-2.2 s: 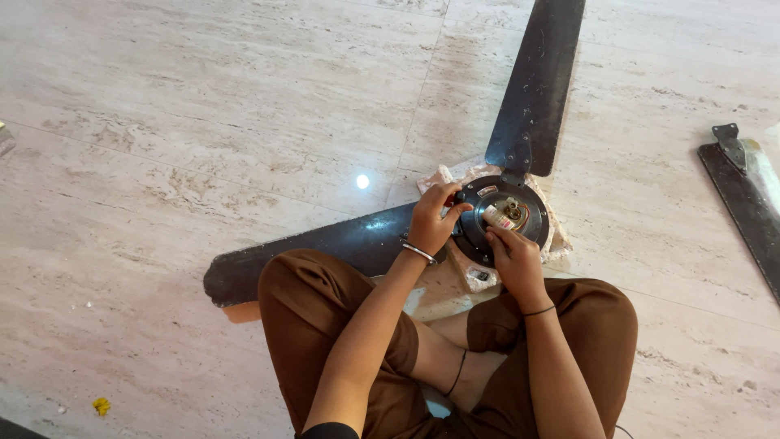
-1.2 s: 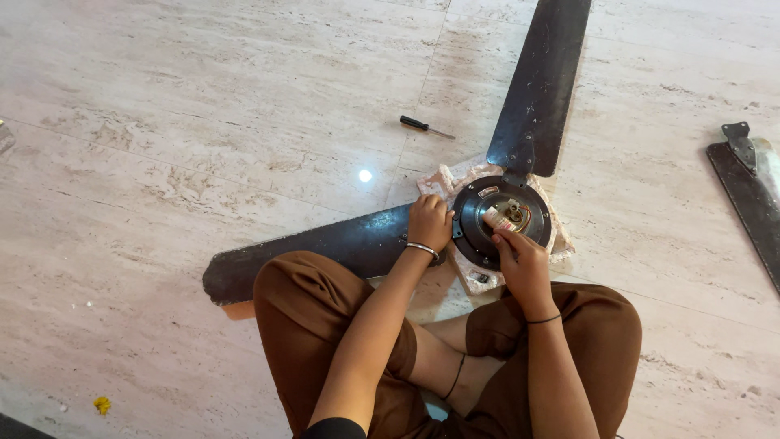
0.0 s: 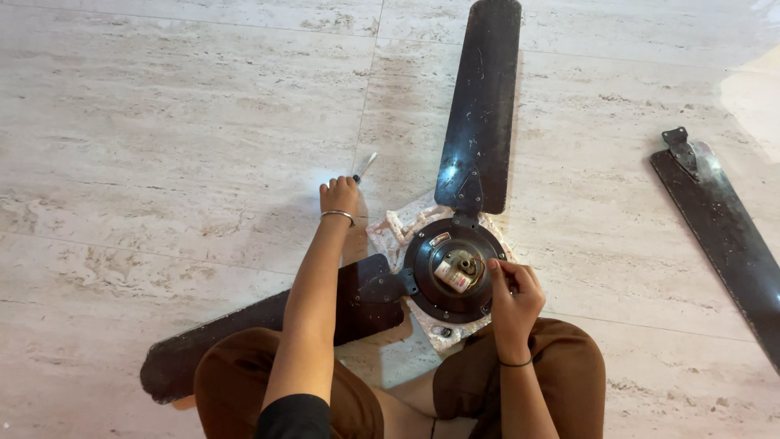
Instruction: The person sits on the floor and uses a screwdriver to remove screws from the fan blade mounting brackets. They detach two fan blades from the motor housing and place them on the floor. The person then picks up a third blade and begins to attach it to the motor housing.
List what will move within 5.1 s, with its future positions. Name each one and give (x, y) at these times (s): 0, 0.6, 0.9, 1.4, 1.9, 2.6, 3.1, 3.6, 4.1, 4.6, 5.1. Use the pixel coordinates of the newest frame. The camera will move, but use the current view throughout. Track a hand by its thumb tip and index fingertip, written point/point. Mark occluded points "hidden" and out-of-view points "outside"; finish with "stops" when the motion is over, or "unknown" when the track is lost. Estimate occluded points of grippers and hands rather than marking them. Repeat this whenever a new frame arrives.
black-handled screwdriver: (361, 173) (379, 271) (371, 310) (371, 310) (372, 314) (336, 317) (358, 310) (405, 349) (445, 311) (447, 303) (435, 299)
left hand: (349, 190)/(350, 183) (375, 268)/(374, 260) (362, 318)/(364, 310) (370, 304)/(365, 297) (366, 305)/(364, 298) (339, 297)/(331, 290) (376, 294)/(362, 286) (415, 333)/(407, 320) (414, 328)/(407, 293) (415, 321)/(419, 288) (408, 317)/(420, 290)
right hand: (492, 262)/(496, 264) (474, 278)/(470, 261) (471, 278)/(477, 258) (468, 283)/(487, 263) (491, 282)/(533, 270) (480, 278)/(525, 266) (498, 281)/(513, 271) (416, 332)/(411, 309) (458, 292)/(468, 276) (457, 287)/(468, 271) (446, 279)/(454, 264)

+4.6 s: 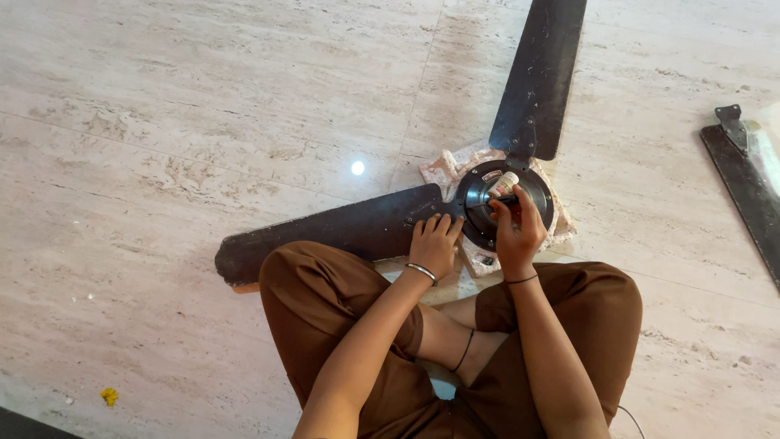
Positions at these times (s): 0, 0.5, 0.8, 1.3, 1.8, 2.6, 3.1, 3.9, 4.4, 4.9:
black-handled screwdriver: (497, 201) (487, 198) (480, 196) (483, 193) (478, 196) (477, 197) (476, 199) (478, 198) (560, 243) (546, 238)
left hand: (454, 248)/(461, 217) (448, 245)/(462, 220) (448, 245)/(461, 220) (446, 244)/(461, 219) (447, 243)/(461, 219) (448, 243)/(462, 219) (449, 242)/(462, 218) (454, 242)/(462, 218) (457, 208)/(460, 207) (457, 210)/(457, 207)
right hand: (502, 202)/(514, 184) (492, 195)/(503, 177) (478, 191)/(492, 174) (481, 189)/(493, 174) (481, 195)/(483, 180) (495, 201)/(489, 184) (499, 203)/(492, 187) (497, 201)/(495, 186) (589, 232)/(611, 221) (565, 228)/(585, 215)

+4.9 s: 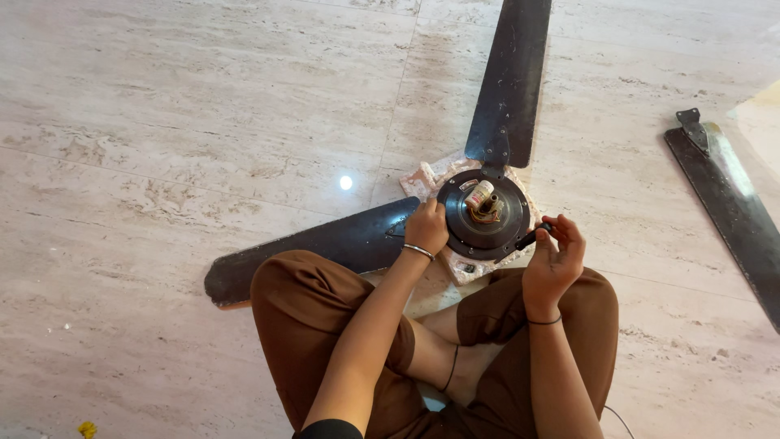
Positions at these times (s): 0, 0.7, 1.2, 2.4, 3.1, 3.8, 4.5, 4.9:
black-handled screwdriver: (524, 241) (520, 238) (504, 216) (474, 199) (462, 201) (454, 206) stops
left hand: (440, 218)/(441, 215) (449, 228)/(427, 213) (450, 225)/(425, 203) (451, 227)/(435, 207) (451, 224)/(446, 202) (455, 213)/(454, 198) (448, 212)/(450, 203) (447, 209)/(447, 207)
right hand: (541, 231)/(559, 218) (537, 226)/(554, 213) (510, 220)/(518, 207) (479, 196)/(476, 186) (475, 209)/(466, 188) (467, 212)/(460, 195) (458, 214)/(452, 198) (473, 210)/(472, 195)

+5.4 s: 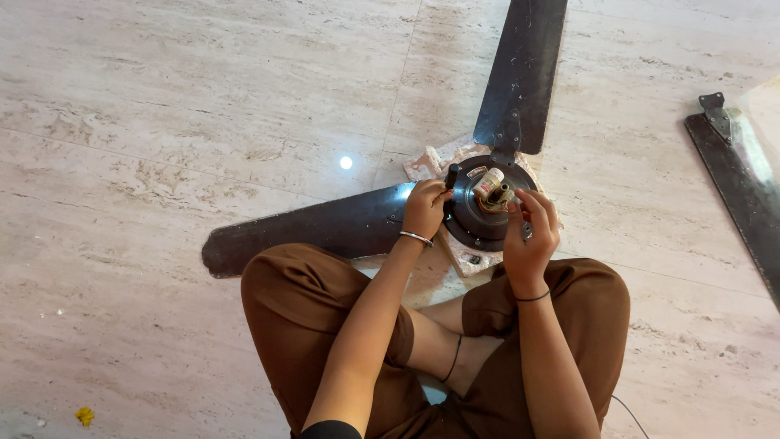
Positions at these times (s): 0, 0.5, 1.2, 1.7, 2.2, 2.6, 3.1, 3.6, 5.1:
black-handled screwdriver: (450, 182) (449, 188) (441, 182) (425, 200) (449, 202) (454, 205) (476, 262) (447, 217) (448, 214)
left hand: (451, 193)/(445, 189) (456, 196)/(446, 190) (453, 197)/(442, 191) (453, 190)/(439, 191) (433, 204)/(441, 198) (445, 209)/(442, 201) (465, 263)/(464, 259) (442, 222)/(441, 215) (443, 228)/(435, 200)
right hand: (513, 202)/(518, 190) (520, 203)/(523, 195) (521, 205)/(521, 197) (521, 205)/(521, 198) (523, 204)/(524, 197) (524, 205)/(524, 197) (528, 202)/(528, 194) (539, 220)/(547, 223) (462, 269)/(529, 241)

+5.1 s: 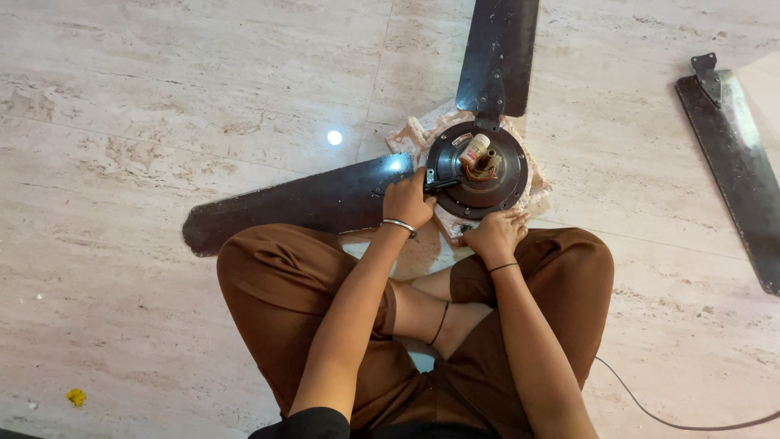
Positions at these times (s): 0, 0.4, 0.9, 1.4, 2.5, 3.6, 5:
black-handled screwdriver: (438, 185) (432, 171) (428, 181) (425, 232) (439, 299) (422, 258) (422, 252)
black fan blade: (302, 204) (301, 203) (290, 202) (313, 202) outside (777, 216) (723, 226)
left hand: (433, 199)/(424, 171) (424, 196)/(420, 157) (407, 187)/(414, 156) (406, 224)/(422, 198) (425, 284)/(438, 273) (425, 261)/(427, 245) (423, 253)/(423, 241)
right hand: (453, 241)/(520, 211) (459, 233)/(517, 208) (455, 233)/(515, 207) (456, 204)/(437, 207) (654, 197)/(657, 177) (651, 173)/(652, 171) (630, 185)/(631, 184)

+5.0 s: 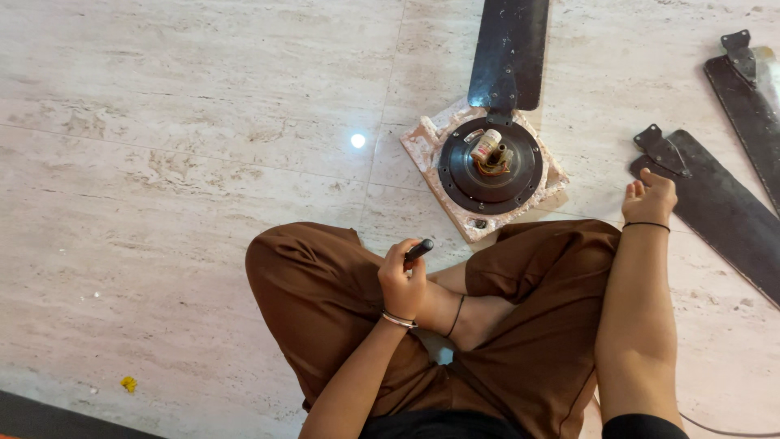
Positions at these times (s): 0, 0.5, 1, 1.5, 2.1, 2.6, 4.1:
black-handled screwdriver: (414, 254) (441, 276) (436, 267) (436, 263) (433, 249) (542, 170) (506, 168)
black fan blade: (721, 217) (718, 255) stops
round black fan motor housing: (490, 165) (486, 168) (469, 166) (449, 151) (447, 151) (447, 151) (436, 197)
white foam packing base: (485, 172) (479, 174) (469, 170) (448, 156) (448, 157) (448, 157) (434, 199)
black fan blade: (512, 27) (504, 22) (558, 25) (661, 193) (664, 210) (664, 210) (654, 181)
left hand: (417, 255)/(415, 243) (427, 275)/(434, 257) (424, 267)/(429, 250) (424, 263)/(429, 248) (427, 250)/(418, 225) (449, 238)/(442, 214) (466, 264)/(453, 263)
right hand: (645, 173)/(647, 173) (549, 173)/(555, 174) (536, 197)/(535, 202) (447, 246)/(445, 232) (458, 265)/(429, 221) (566, 163)/(548, 160) (496, 166)/(515, 170)

